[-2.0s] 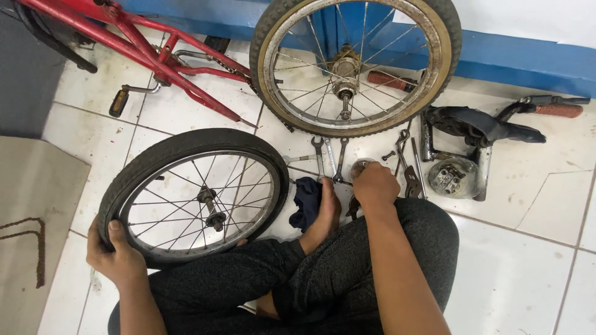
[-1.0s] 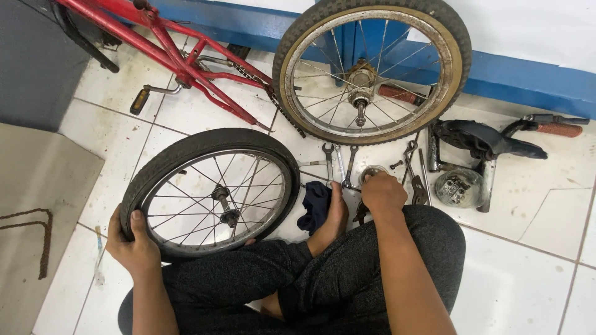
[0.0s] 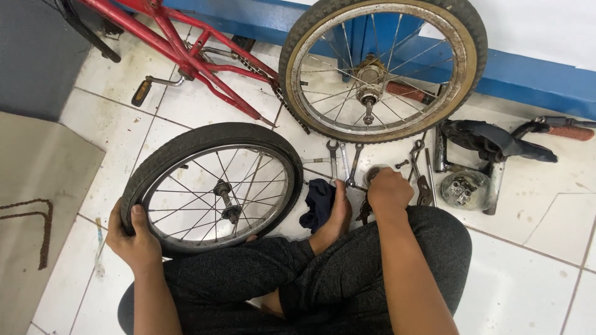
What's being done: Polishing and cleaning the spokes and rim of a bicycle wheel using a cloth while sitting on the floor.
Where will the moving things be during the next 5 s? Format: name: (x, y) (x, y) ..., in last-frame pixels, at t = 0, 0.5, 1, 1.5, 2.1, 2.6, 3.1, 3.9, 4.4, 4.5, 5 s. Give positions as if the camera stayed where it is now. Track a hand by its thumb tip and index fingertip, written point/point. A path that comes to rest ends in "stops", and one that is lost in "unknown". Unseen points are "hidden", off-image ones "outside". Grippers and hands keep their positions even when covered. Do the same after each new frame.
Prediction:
bicycle wheel with black tire: (212, 190) (214, 190) (215, 189) (214, 190) (211, 190) (210, 189) (210, 187) (214, 191) (203, 210) (213, 208) (232, 218)
small olive-brown scouring pad: hidden hidden hidden hidden hidden hidden hidden (332, 200) (268, 207) (252, 212) (236, 187)
left hand: (136, 207)/(127, 199) (138, 207)/(129, 198) (140, 206)/(133, 197) (138, 205)/(130, 197) (135, 206)/(130, 196) (133, 204)/(132, 194) (136, 205)/(134, 197) (136, 201)/(116, 193) (153, 224)/(127, 202) (157, 221)/(139, 198) (181, 224)/(166, 203)
right hand: (380, 185)/(383, 190) (375, 171)/(380, 182) (380, 177)/(382, 188) (380, 180)/(383, 185) (377, 172)/(380, 186) (377, 183)/(379, 189) (376, 176)/(377, 182) (340, 209)/(319, 183) (266, 214)/(270, 199) (250, 217)/(253, 208) (234, 190)/(243, 183)

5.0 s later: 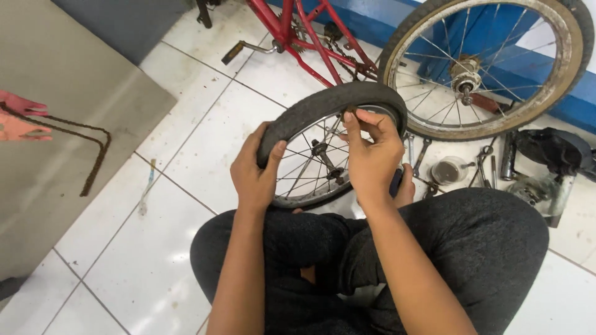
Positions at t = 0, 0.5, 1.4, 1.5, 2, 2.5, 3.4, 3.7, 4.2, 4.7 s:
bicycle wheel with black tire: (328, 147) (324, 142) (320, 131) (318, 132) (306, 131) (309, 133) (294, 132) (294, 131) (284, 131) (286, 130)
small olive-brown scouring pad: (349, 113) (328, 106) (339, 104) (348, 105) (333, 102) (338, 99) (359, 117) (354, 111) (352, 123) (346, 134)
left hand: (285, 140)/(268, 123) (277, 139)/(259, 121) (273, 141)/(252, 121) (271, 141)/(250, 121) (255, 137)/(238, 121) (254, 136)/(240, 125) (237, 129)/(223, 122) (237, 128)/(223, 122) (226, 128)/(213, 123) (230, 129)/(216, 122)
right hand: (350, 114)/(355, 112) (324, 108)/(334, 111) (336, 106)/(342, 107) (351, 102)/(355, 106) (336, 100)/(343, 102) (339, 100)/(347, 103) (361, 116)/(367, 121) (356, 110)/(362, 112) (353, 124)/(358, 125) (349, 135)/(354, 137)

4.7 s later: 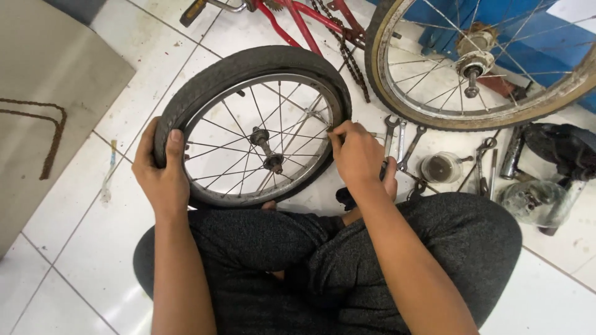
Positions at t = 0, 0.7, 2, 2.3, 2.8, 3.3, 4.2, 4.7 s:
bicycle wheel with black tire: (253, 129) (251, 127) (241, 118) (238, 118) (239, 115) stops
small olive-brown scouring pad: (331, 131) (334, 126) (327, 128) (308, 160) (315, 144) (325, 127) (301, 176) (309, 159)
left hand: (176, 132)/(161, 120) (173, 130)/(158, 117) (167, 101)/(156, 93) (167, 95)/(158, 90) (167, 90)/(156, 83) stops
right hand: (333, 133)/(339, 136) (336, 130)/(339, 131) (327, 136)/(330, 134) (313, 170)/(313, 166) (320, 152)/(318, 147) (330, 137)/(331, 133) (305, 181)/(307, 179) (314, 166)/(315, 164)

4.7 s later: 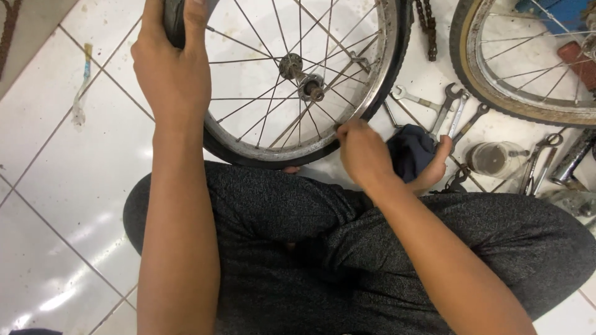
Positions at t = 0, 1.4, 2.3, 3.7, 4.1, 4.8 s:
bicycle wheel with black tire: (292, 58) (286, 62) (287, 66) (274, 49) (257, 44) (278, 46)
small olive-brown scouring pad: (339, 128) (327, 139) (353, 107) (349, 109) (323, 122) (331, 109)
left hand: (196, 2)/outside (197, 6)/(188, 11) (204, 14)/(193, 29) (192, 36)/(195, 54) (190, 40)/(183, 53) (223, 53)/(201, 46)
right hand: (345, 138)/(344, 135) (334, 147)/(334, 139) (358, 120)/(358, 110) (356, 118)/(355, 110) (326, 129)/(325, 124) (333, 122)/(336, 110)

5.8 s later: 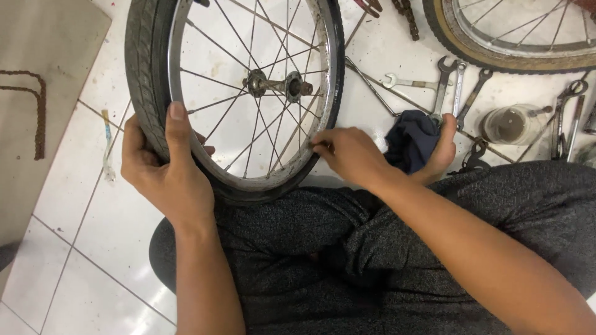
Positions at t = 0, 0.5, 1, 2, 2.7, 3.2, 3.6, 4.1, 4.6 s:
bicycle wheel with black tire: (237, 74) (227, 73) (233, 80) (262, 88) (253, 88) (245, 73) (258, 78) (261, 88) (247, 85)
small olive-brown scouring pad: (312, 142) (319, 127) (314, 131) (288, 184) (268, 184) (222, 146) (249, 27) (204, 85) (230, 187)
left hand: (174, 110)/(168, 106) (165, 106)/(161, 105) (175, 108)/(167, 102) (174, 132)/(185, 109) (127, 172)/(186, 110) (144, 167)/(200, 130) (170, 154)/(207, 135) (174, 164)/(202, 144) (147, 160)/(194, 132)
right hand: (320, 150)/(317, 143) (325, 131)/(320, 127) (323, 142)/(319, 139) (295, 184)/(293, 179) (275, 186)/(273, 181) (229, 152)/(226, 142) (262, 35)/(265, 20) (217, 81)/(207, 74) (244, 181)/(233, 186)

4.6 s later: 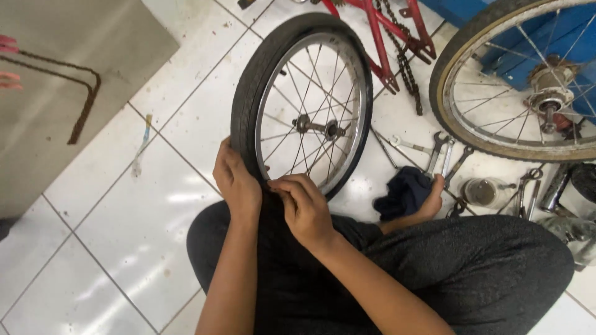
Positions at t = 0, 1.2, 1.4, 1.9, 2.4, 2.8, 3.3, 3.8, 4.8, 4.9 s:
bicycle wheel with black tire: (302, 112) (310, 107) (311, 107) (317, 105) (312, 105) (317, 103) (326, 105) (327, 109) (318, 107) (318, 105)
small olive-brown scouring pad: (267, 185) (310, 183) (323, 180) (313, 174) (308, 175) (310, 166) (317, 166) (322, 157) (299, 175) (291, 179)
left hand: (218, 148)/(249, 138) (256, 122)/(250, 120) (263, 126)/(246, 120) (267, 132)/(249, 113) (270, 131)/(254, 111) (275, 136)/(260, 115) (276, 136)/(259, 115) (273, 133)/(258, 115) stops
right hand: (279, 184)/(270, 185) (317, 184)/(318, 180) (326, 178)/(327, 175) (310, 173)/(311, 167) (315, 178)/(312, 173) (313, 170)/(313, 165) (318, 170)/(321, 167) (327, 160)/(327, 156) (300, 176)/(298, 170) (295, 178)/(293, 173)

